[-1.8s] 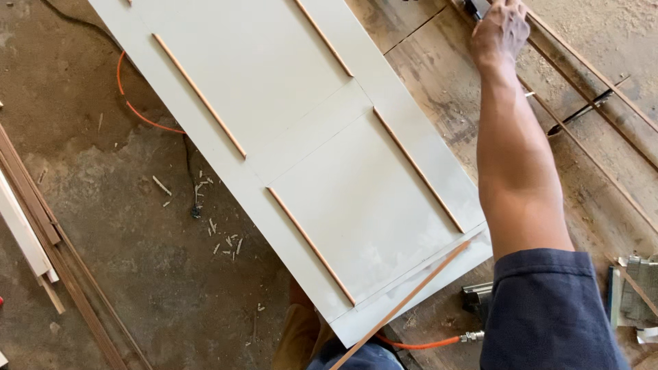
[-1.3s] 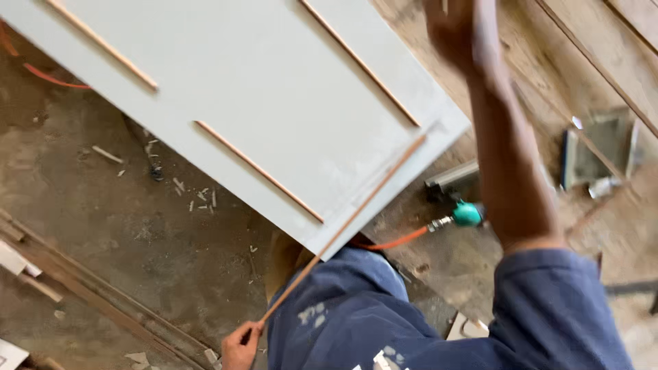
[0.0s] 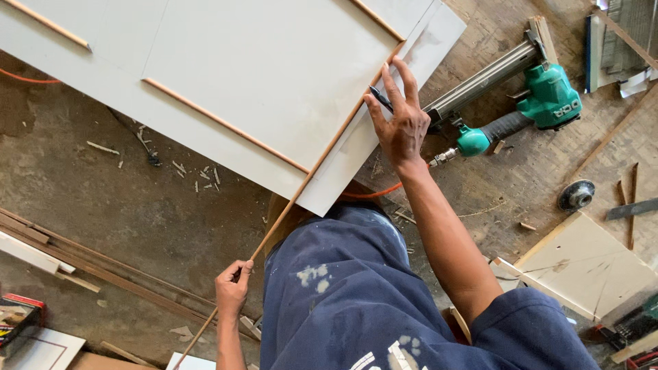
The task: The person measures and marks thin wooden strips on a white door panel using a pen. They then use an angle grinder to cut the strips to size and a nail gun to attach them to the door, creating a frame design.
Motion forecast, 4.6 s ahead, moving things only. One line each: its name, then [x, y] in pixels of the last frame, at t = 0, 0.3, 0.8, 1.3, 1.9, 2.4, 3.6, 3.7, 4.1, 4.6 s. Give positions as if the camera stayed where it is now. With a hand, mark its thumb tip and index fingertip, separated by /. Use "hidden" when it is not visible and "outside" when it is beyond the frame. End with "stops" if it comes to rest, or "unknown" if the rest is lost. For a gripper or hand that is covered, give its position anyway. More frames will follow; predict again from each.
long thin wooden strip: [289, 206] [289, 206] [292, 194] [282, 198] [279, 208] [275, 215] [275, 223] [265, 239] [250, 259] [250, 263]
black pen: [381, 100] [381, 101] [376, 98] [374, 97] [376, 98] [375, 97] [411, 156] [388, 165] [345, 183] [342, 192]
left hand: [250, 262]/[251, 275] [249, 264]/[251, 277] [255, 254]/[252, 263] [283, 204]/[286, 210] stops
right hand: [367, 94]/[382, 67] [365, 95]/[382, 67] [359, 97]/[377, 65] [356, 94]/[372, 65] [355, 94]/[373, 67] [358, 96]/[376, 66] [381, 156]/[365, 134] [351, 162]/[340, 153] [314, 186]/[315, 181] [313, 188]/[319, 183]

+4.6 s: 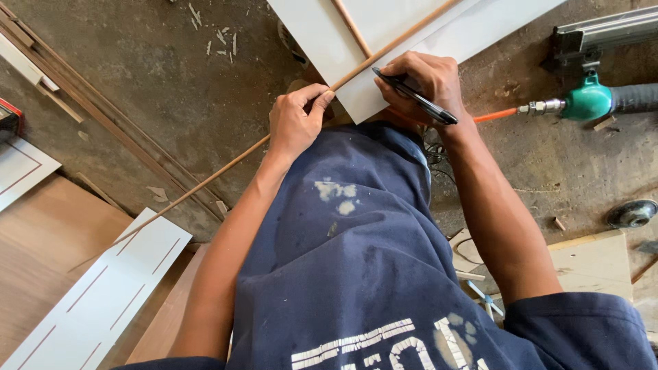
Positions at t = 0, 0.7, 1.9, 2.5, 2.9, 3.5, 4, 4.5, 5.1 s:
long thin wooden strip: [264, 141] [266, 141] [267, 137] [268, 130] [269, 119] [284, 92] outside [396, 106] [427, 62]
black pen: [415, 96] [413, 96] [413, 97] [413, 95] [449, 102] [595, 173] stops
left hand: [331, 91]/[330, 98] [330, 92]/[330, 100] [330, 94]/[333, 97] [332, 94]/[335, 96] [335, 95]/[336, 93] [332, 87]/[331, 94] [342, 173]/[351, 175] [477, 329]/[474, 320] [538, 272]/[529, 260]
right hand: [377, 78]/[388, 74] [377, 77]/[387, 75] [381, 81]/[386, 76] [383, 78]/[392, 74] [419, 84]/[425, 68] [592, 179]/[542, 172] [399, 253]/[387, 249] [487, 349]/[491, 345] [555, 326]/[573, 325]

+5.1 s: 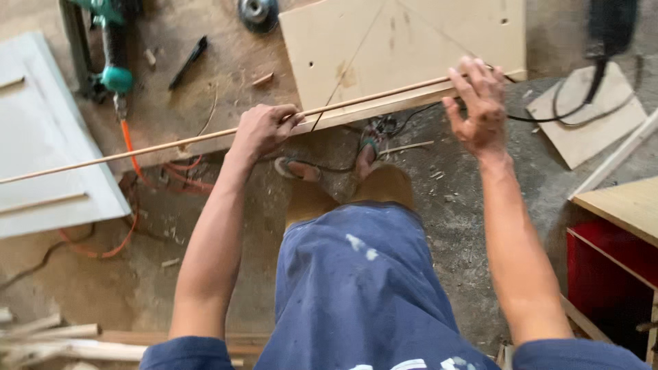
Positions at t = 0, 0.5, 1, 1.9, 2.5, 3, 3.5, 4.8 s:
long thin wooden strip: [231, 132] [234, 138] [239, 143] [263, 140] [237, 135] stops
teal angle grinder: [612, 25] hidden hidden hidden outside [470, 184] [357, 256] [385, 224]
left hand: [302, 118]/[295, 122] [291, 119]/[282, 124] [285, 122]/[276, 125] [274, 127]/[269, 114] [352, 176]/[354, 167] [395, 269]/[412, 222] [286, 297]/[303, 261] [306, 262]/[328, 227]
right hand: [447, 96]/[453, 69] [432, 100]/[436, 77] [428, 101]/[426, 82] outside/[649, 12] outside [439, 237]/[413, 173] [352, 294]/[340, 244] [369, 220]/[362, 212]

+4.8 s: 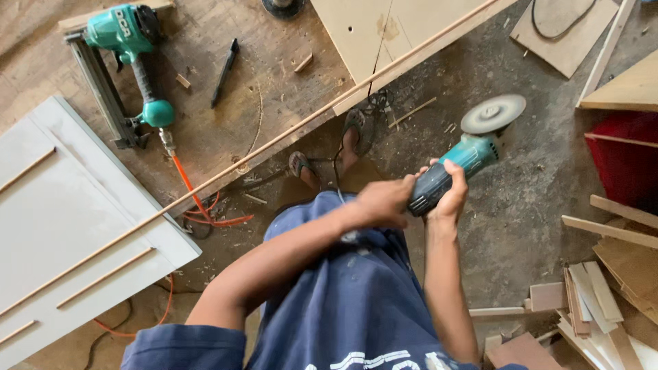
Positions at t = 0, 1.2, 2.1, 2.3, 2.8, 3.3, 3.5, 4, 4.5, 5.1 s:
long thin wooden strip: [245, 160] [225, 175] [234, 172] [234, 172] [253, 165] [260, 165] stops
teal angle grinder: [461, 162] [427, 132] [416, 130] [416, 131] [396, 127] [386, 128] stops
left hand: [403, 225]/[409, 185] [352, 105]/[351, 87] [343, 101]/[349, 90] [343, 101]/[348, 90] [335, 103]/[347, 94] [340, 99]/[344, 95] [341, 99]/[344, 97] [338, 100]/[345, 98] [340, 100]/[345, 98] [341, 98]/[343, 104]
right hand: [449, 161]/[434, 160] [410, 150]/[407, 147] [399, 151]/[397, 148] [397, 150]/[395, 147] [381, 148]/[381, 146] [370, 147]/[371, 147] stops

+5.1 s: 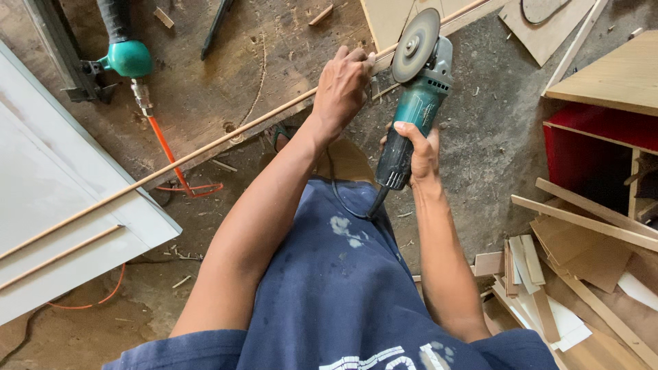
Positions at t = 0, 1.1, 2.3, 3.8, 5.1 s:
long thin wooden strip: [243, 128] [244, 128] [245, 128] [241, 132] [355, 83]
teal angle grinder: [415, 107] [414, 106] [413, 105] [436, 115] outside
left hand: [364, 66]/[364, 72] [367, 65]/[365, 66] [367, 65]/[363, 69] [371, 80]/[366, 46] outside/[597, 61]
right hand: [397, 126]/[398, 121] [396, 124]/[399, 118] [395, 123]/[399, 118] [421, 132]/[411, 123] outside/[619, 8]

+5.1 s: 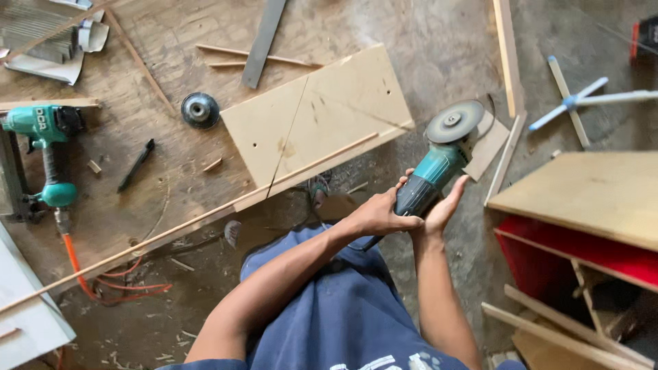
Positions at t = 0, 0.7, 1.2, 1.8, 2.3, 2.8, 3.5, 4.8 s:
long thin wooden strip: [193, 221] [218, 205] [188, 214] [129, 247] [85, 287] outside outside outside
short thin wooden strip: hidden hidden hidden hidden [303, 170] [156, 310] outside outside
teal angle grinder: [437, 164] [438, 35] [424, 2] [422, 34] hidden hidden hidden hidden
left hand: [423, 227]/[401, 203] [346, 160]/[337, 154] [347, 155]/[335, 151] [342, 155]/[335, 152] [307, 168]/[305, 160] [169, 331]/[164, 318] outside outside
right hand: [452, 177]/[415, 167] [454, 38]/[417, 44] [449, 7]/[408, 25] [412, 29]/[421, 44] unknown

